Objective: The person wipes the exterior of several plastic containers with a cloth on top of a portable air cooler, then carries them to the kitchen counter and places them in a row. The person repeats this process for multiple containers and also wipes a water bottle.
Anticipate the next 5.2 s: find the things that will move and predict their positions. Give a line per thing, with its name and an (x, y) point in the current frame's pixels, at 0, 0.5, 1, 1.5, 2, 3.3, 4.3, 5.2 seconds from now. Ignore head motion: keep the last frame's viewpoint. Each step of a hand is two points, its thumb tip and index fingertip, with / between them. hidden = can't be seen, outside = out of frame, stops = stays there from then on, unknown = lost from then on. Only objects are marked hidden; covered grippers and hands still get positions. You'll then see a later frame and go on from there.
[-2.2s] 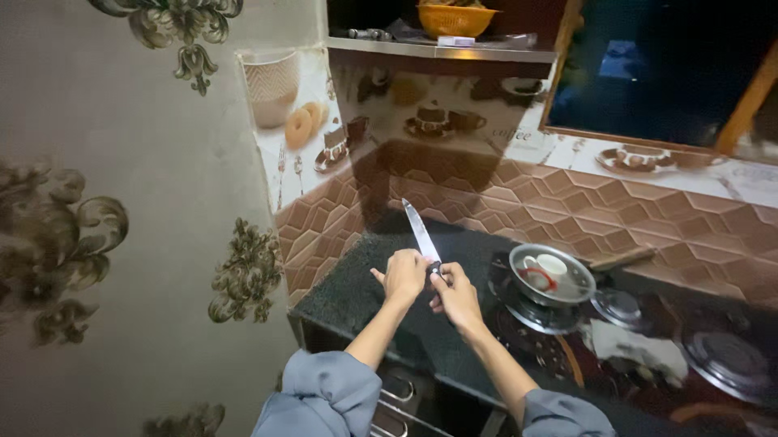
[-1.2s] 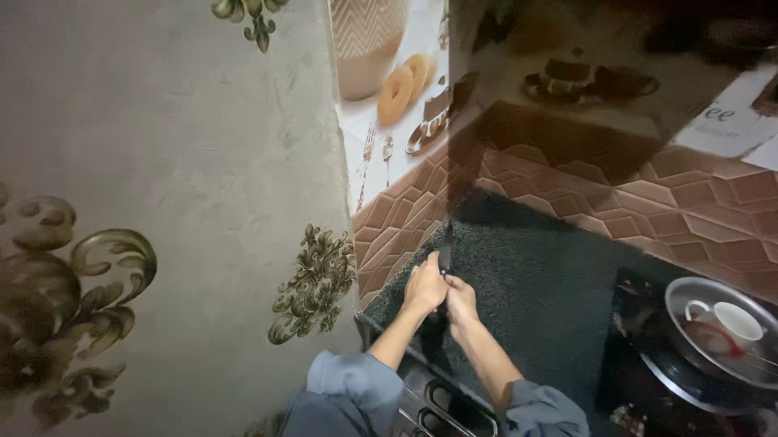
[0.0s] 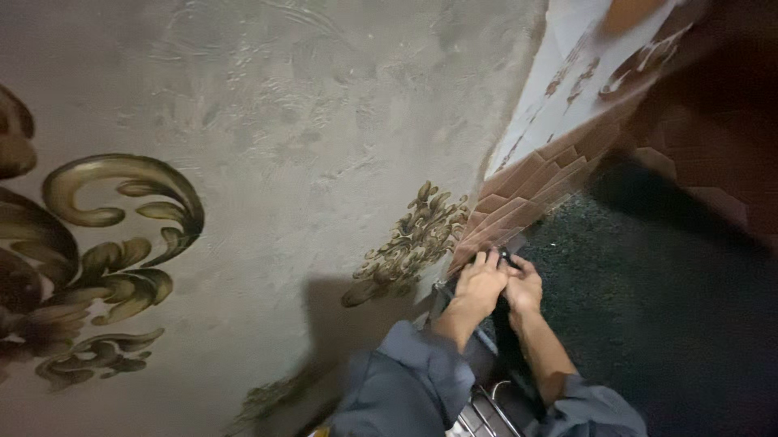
left hand: (494, 281)/(499, 263) (483, 295)/(492, 281) (552, 317)/(571, 272) outside outside unknown
right hand: (502, 262)/(511, 258) (499, 272)/(507, 255) (572, 319)/(623, 282) outside outside unknown

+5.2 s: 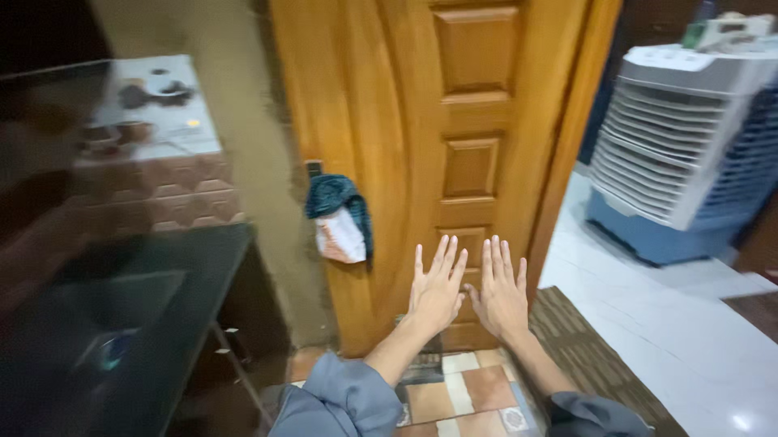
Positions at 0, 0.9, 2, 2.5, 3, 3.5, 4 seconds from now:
left hand: (462, 299)/(463, 251) (661, 195)/(672, 156) (745, 112)/(762, 79) (760, 73)/(775, 42) (733, 49)/(747, 21) (709, 38)/(717, 15) (705, 29)/(704, 8)
right hand: (470, 288)/(490, 244) (665, 197)/(698, 160) (755, 107)/outside (771, 63)/outside (740, 39)/(768, 9) (717, 31)/(740, 6) (714, 28)/(740, 7)

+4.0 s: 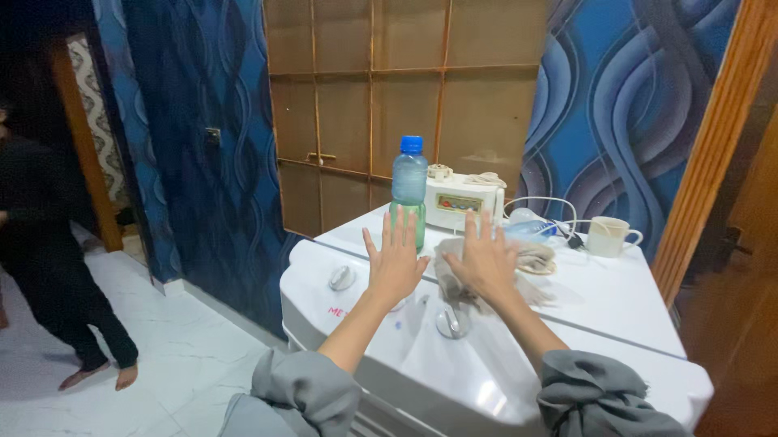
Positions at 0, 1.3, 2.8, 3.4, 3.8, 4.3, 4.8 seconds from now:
blue-green water bottle with blue cap: (408, 194) (419, 196) (419, 200) (426, 197) (418, 197) (420, 197) (430, 197)
grey-beige cloth: (489, 272) (418, 143) (430, 165) (441, 217) (418, 152) (412, 180) (434, 219)
left hand: (429, 261)/(409, 213) (430, 208)/(413, 185) (433, 213)/(413, 190) (434, 216)/(414, 184) (431, 213)/(414, 184) (431, 225)/(413, 182) (430, 241)/(409, 192)
right hand: (446, 261)/(474, 214) (410, 138)/(437, 119) (429, 178)/(439, 149) (439, 222)/(450, 200) (421, 163)/(427, 121) (420, 200)/(401, 163) (441, 228)/(430, 199)

